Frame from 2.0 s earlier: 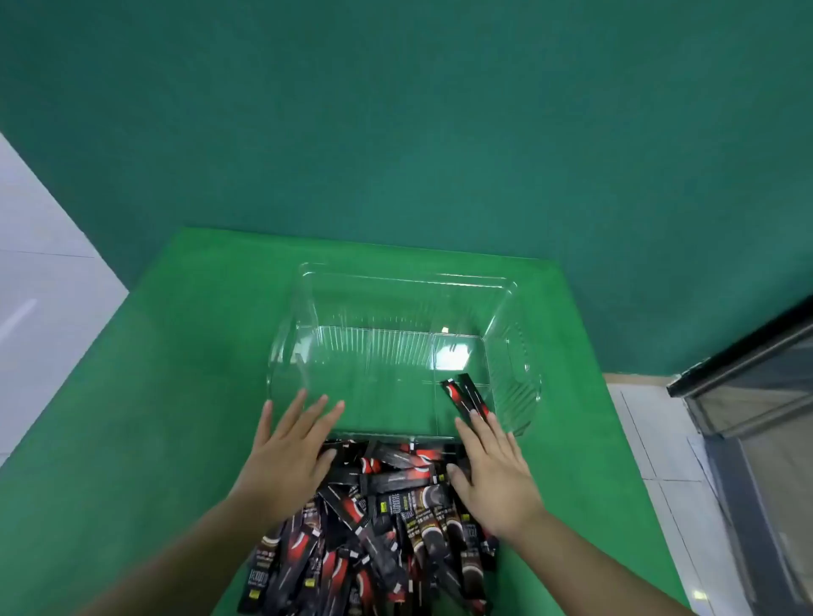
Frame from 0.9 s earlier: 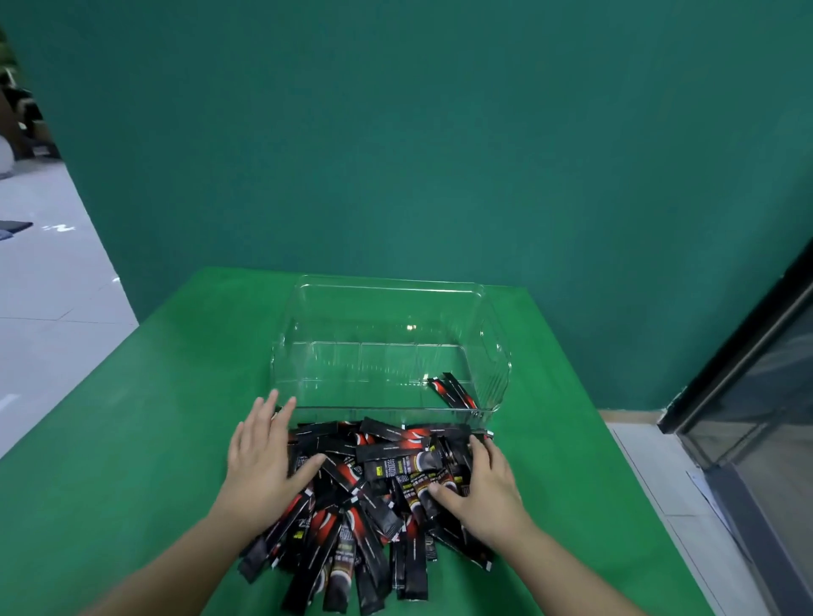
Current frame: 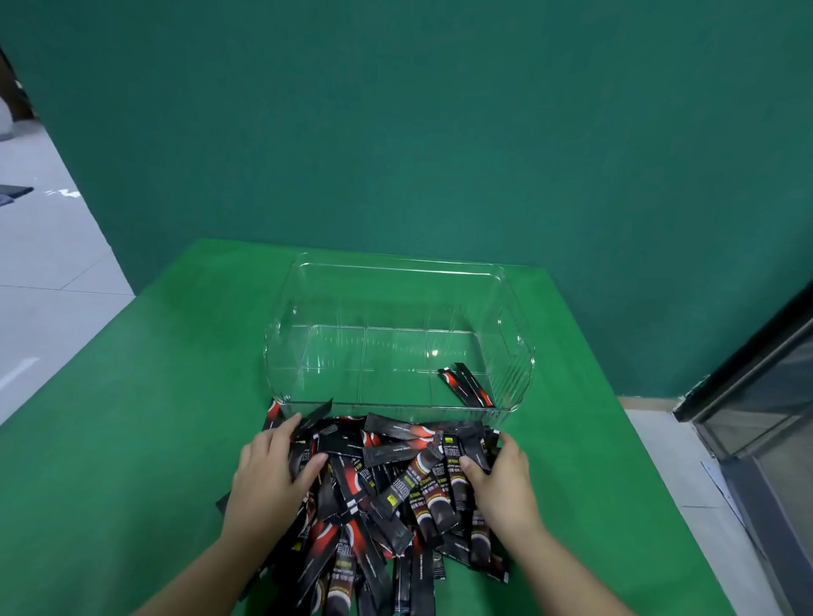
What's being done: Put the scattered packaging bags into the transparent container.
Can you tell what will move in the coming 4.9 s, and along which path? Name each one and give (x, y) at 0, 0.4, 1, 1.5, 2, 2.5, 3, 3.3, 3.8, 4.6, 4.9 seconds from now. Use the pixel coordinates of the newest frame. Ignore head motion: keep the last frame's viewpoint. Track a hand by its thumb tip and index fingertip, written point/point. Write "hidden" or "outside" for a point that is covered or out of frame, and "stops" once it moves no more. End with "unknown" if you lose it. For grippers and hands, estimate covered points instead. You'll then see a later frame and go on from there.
bunch of black and red sachets: (301, 438) (309, 434) (321, 415) (347, 343) (382, 362) (372, 365) (372, 365) (372, 365) (372, 365) hidden hidden
bunch of black and red sachets: (483, 448) (491, 447) (506, 438) (477, 383) (441, 368) (441, 373) (441, 373) (441, 373) (441, 373) hidden hidden
bunch of black and red sachets: hidden hidden hidden hidden hidden hidden hidden (312, 451) (322, 442) (335, 362) (372, 314)
bunch of black and red sachets: hidden hidden hidden hidden hidden hidden hidden (468, 455) (474, 449) (492, 391) (457, 331)
left hand: (323, 453)/(294, 412) (309, 435)/(311, 405) (312, 414)/(330, 389) (345, 330)/(358, 314) (384, 338)/(386, 308) (366, 438)/(378, 400) (354, 503)/(324, 416) (365, 494)/(317, 413) (329, 454)/(314, 398) (322, 375)/(349, 313) (367, 329)/(378, 266)
right hand: (463, 458)/(498, 433) (475, 460)/(503, 431) (500, 449)/(503, 433) (477, 390)/(481, 373) (449, 339)/(450, 337) (473, 433)/(471, 428) (438, 479)/(478, 429) (451, 474)/(486, 426) (478, 467)/(476, 427) (496, 403)/(496, 378) (456, 338)/(462, 312)

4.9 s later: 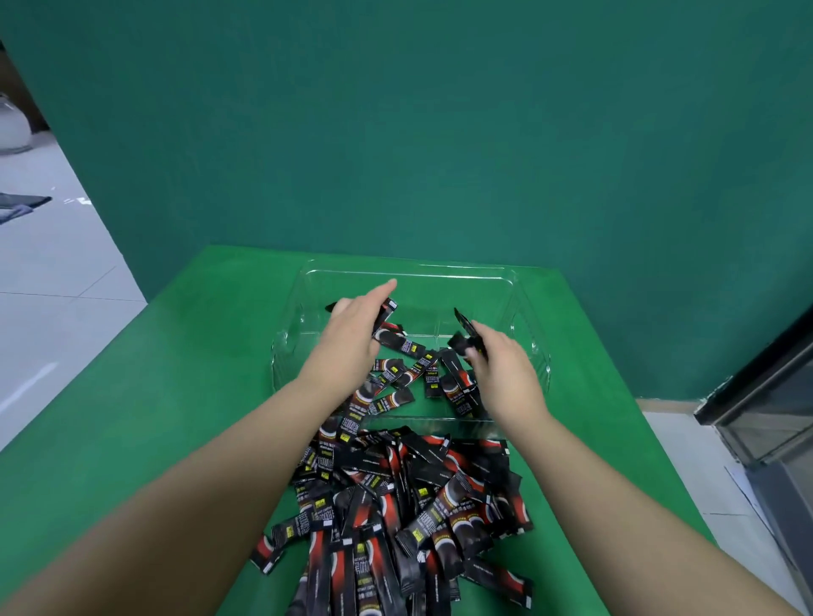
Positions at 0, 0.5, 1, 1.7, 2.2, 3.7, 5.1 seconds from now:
bunch of black and red sachets: (380, 323) (376, 366) (376, 366) (376, 366) hidden hidden hidden
bunch of black and red sachets: (469, 339) (467, 393) (467, 393) (467, 393) hidden hidden hidden
bunch of black and red sachets: hidden hidden (398, 489) (415, 472) (417, 436) (402, 383) hidden
bunch of black and red sachets: hidden hidden hidden hidden hidden (303, 510) (337, 457)
bunch of black and red sachets: hidden hidden hidden hidden hidden (456, 471) (481, 446)
left hand: (376, 338)/(386, 274) (355, 407)/(359, 373) (380, 541)/(359, 448) (377, 473)/(377, 422) (343, 421)/(377, 392) (358, 530)/(296, 462) (322, 434)/(338, 434)
right hand: (467, 347)/(473, 319) (443, 487)/(453, 437) (439, 517)/(458, 457) (483, 489)/(462, 439) (528, 464)/(492, 402) (414, 496)/(478, 443) (483, 456)/(470, 424)

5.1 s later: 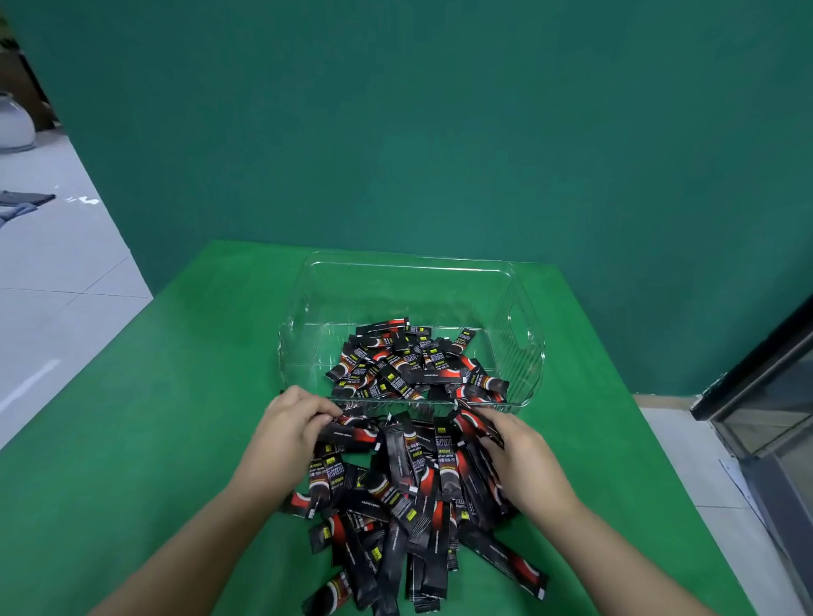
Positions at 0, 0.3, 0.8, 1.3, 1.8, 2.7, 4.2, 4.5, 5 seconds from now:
bunch of black and red sachets: (342, 434) (355, 387) (378, 359) (367, 367) hidden hidden hidden hidden hidden
bunch of black and red sachets: (478, 425) (477, 395) (442, 365) (437, 366) hidden hidden hidden hidden hidden
bunch of black and red sachets: hidden hidden hidden (328, 440) (345, 442) (338, 427) hidden hidden hidden
bunch of black and red sachets: hidden hidden hidden hidden hidden hidden (481, 530) (498, 512) (493, 489)
left hand: (327, 413)/(342, 413) (339, 367)/(354, 364) (389, 374)/(389, 339) (393, 480)/(369, 409) (366, 448)/(346, 408) (307, 428)/(328, 394) (322, 475)/(288, 439) (318, 457)/(290, 447) (325, 498)/(301, 447)
right hand: (480, 435)/(468, 406) (478, 407)/(467, 381) (454, 396)/(461, 361) (454, 466)/(503, 421) (477, 459)/(497, 413) (455, 470)/(451, 444) (468, 537)/(483, 524) (469, 540)/(486, 518) (504, 474)/(519, 494)

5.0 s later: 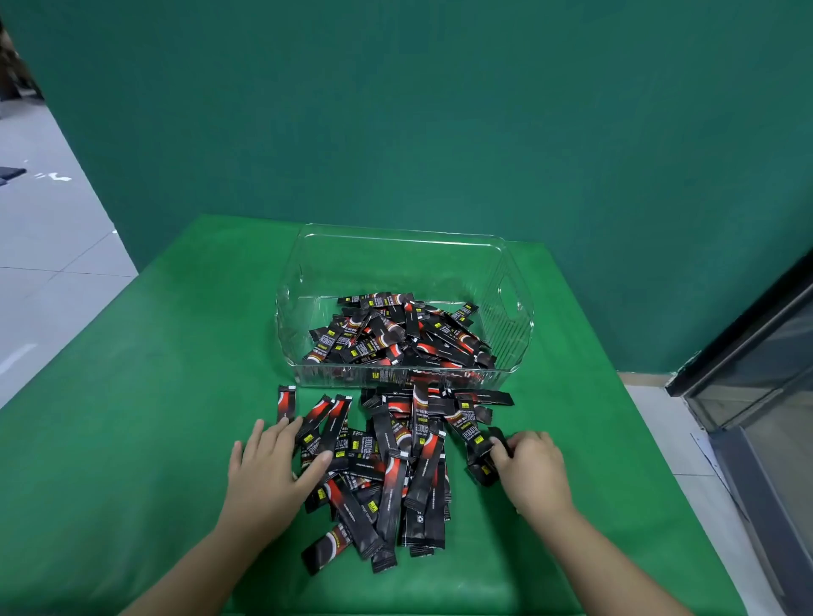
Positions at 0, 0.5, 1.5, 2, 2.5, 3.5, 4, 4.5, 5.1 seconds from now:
bunch of black and red sachets: (313, 418) (328, 411) (325, 400) (372, 255) (362, 315) hidden hidden hidden hidden
bunch of black and red sachets: (483, 448) (462, 423) (453, 381) (417, 261) (432, 318) hidden hidden hidden hidden
bunch of black and red sachets: hidden hidden hidden hidden (347, 433) (356, 418) (354, 388) (370, 260) (338, 311)
bunch of black and red sachets: hidden hidden hidden hidden (422, 412) (451, 423) (450, 408) (444, 299) (436, 326)
left hand: (325, 455)/(298, 412) (390, 447)/(321, 396) (307, 417)/(331, 412) (364, 276)/(372, 251) (369, 417)/(367, 385) (367, 442)/(352, 379) (346, 407)/(359, 367) (370, 287)/(361, 239) (387, 458)/(350, 399)
right hand: (493, 435)/(506, 453) (438, 415)/(470, 416) (462, 394)/(454, 354) (433, 285)/(435, 238) (396, 434)/(404, 391) (426, 434)/(459, 380) (462, 416)/(451, 380) (426, 306)/(431, 269) (382, 458)/(402, 377)

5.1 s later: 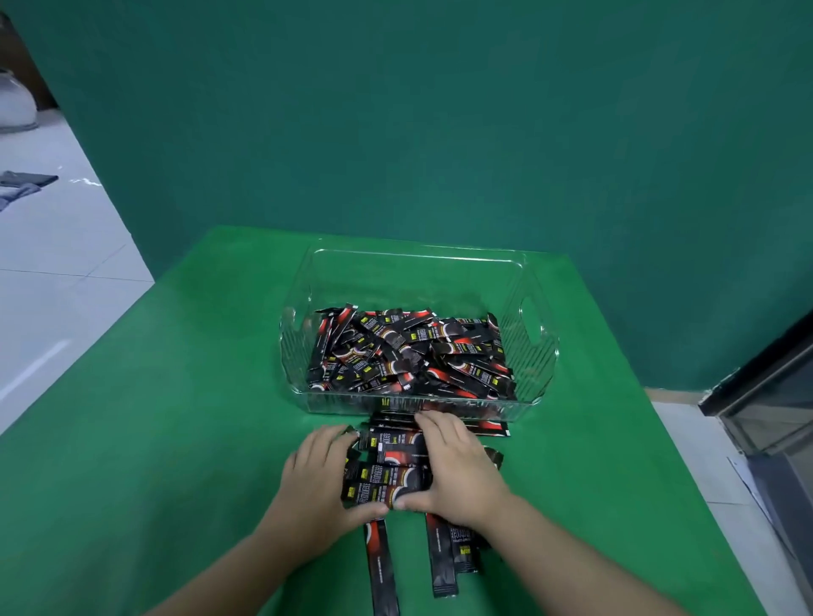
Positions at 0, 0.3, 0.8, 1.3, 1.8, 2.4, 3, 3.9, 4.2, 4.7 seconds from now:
bunch of black and red sachets: (401, 447) (398, 451) (410, 385) (440, 325) (440, 325) hidden hidden hidden hidden hidden
bunch of black and red sachets: (365, 480) (359, 474) (368, 475) (366, 478) (384, 482) (390, 487) (390, 474) (419, 459) (431, 464) (426, 448)
bunch of black and red sachets: (457, 544) (457, 544) (457, 544) (457, 544) (468, 532) (483, 512) (491, 476) (479, 460) (492, 463) (507, 448)
left hand: (394, 503)/(357, 429) (386, 497)/(344, 421) (379, 493)/(339, 420) (372, 563)/(389, 520) (400, 562)/(398, 443) (399, 503)/(395, 473) (368, 481)/(385, 468) (418, 473)/(416, 416) (417, 475)/(420, 441) (397, 466)/(400, 462)
right hand: (390, 499)/(414, 407) (379, 469)/(403, 425) (422, 402)/(416, 366) (413, 462)/(456, 399) (428, 526)/(500, 451) (465, 512)/(492, 484) (484, 480)/(486, 466) (476, 470)/(499, 471) (487, 470)/(499, 469) (507, 470)/(519, 464)

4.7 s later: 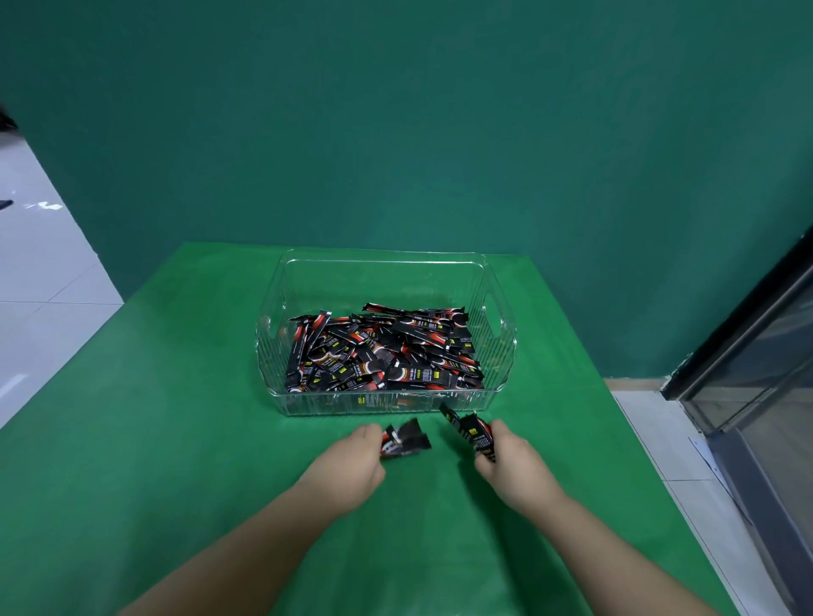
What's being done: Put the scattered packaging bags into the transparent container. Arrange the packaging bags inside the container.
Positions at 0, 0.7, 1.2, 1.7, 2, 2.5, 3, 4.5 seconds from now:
transparent plastic container: (386, 331) (386, 331) (387, 328) (389, 372) (390, 423) (386, 457) stops
bunch of black and red sachets: (401, 439) (332, 318) (339, 336) hidden hidden hidden hidden hidden
bunch of black and red sachets: (474, 431) (369, 308) (380, 344) hidden hidden hidden hidden hidden
left hand: (375, 457)/(377, 453) (324, 305)/(302, 286) (352, 384)/(353, 344) (355, 433)/(350, 384) (357, 493)/(349, 424) (359, 529)/(363, 450) (345, 486)/(346, 433) (364, 487)/(353, 440)
right hand: (477, 453)/(487, 447) (338, 300)/(381, 300) (417, 379)/(404, 369) (421, 436)/(415, 442) (425, 504)/(414, 508) (464, 493)/(447, 492) (408, 470)/(443, 392) (416, 446)/(432, 418)

